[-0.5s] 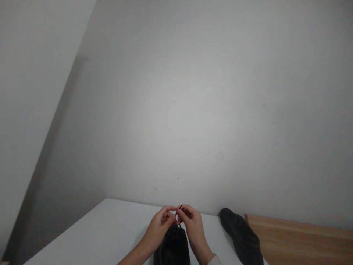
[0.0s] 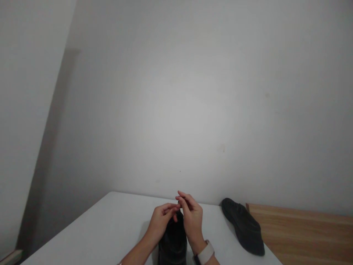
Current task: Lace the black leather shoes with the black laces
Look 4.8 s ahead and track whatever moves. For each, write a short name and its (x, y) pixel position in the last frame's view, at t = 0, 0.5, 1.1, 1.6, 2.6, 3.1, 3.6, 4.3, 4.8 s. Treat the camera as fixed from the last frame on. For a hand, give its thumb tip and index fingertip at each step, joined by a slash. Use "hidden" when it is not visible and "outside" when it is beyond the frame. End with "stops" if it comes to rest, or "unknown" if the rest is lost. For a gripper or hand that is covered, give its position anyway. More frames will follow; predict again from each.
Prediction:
black shoelace: (178, 210) (178, 216) (178, 215) (179, 215) (189, 215) (181, 216) (184, 217) (181, 219) (180, 220)
left hand: (178, 206)/(180, 213) (181, 216)/(182, 220) (171, 217)/(176, 214) (173, 215)/(171, 219) (175, 217)/(179, 220) (179, 221)/(179, 222) (178, 217)/(178, 216) (174, 221)/(176, 223) (172, 219)/(177, 221)
right hand: (180, 198)/(178, 193) (185, 198)/(177, 198) (175, 212)/(173, 218) (180, 207)/(179, 207) (184, 208)/(186, 201) (178, 211)/(176, 206) (180, 214)/(182, 219) (178, 214)/(175, 215) (176, 214)/(174, 219)

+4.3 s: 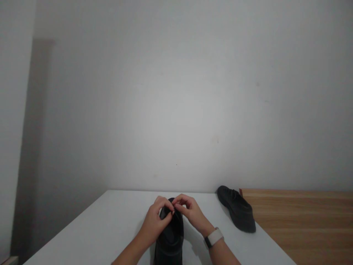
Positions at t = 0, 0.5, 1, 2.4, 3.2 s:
black leather shoe: (170, 233) (170, 233) (170, 233) (204, 210) (216, 211)
black shoelace: (173, 208) (171, 209) (173, 208) (198, 200) (198, 200)
left hand: (171, 212)/(173, 213) (169, 210)/(174, 211) (170, 208)/(174, 211) (159, 203)/(155, 187) (169, 216)/(163, 192)
right hand: (174, 205)/(172, 205) (173, 205)/(171, 210) (174, 205)/(173, 207) (213, 223)/(208, 218) (184, 206)/(177, 191)

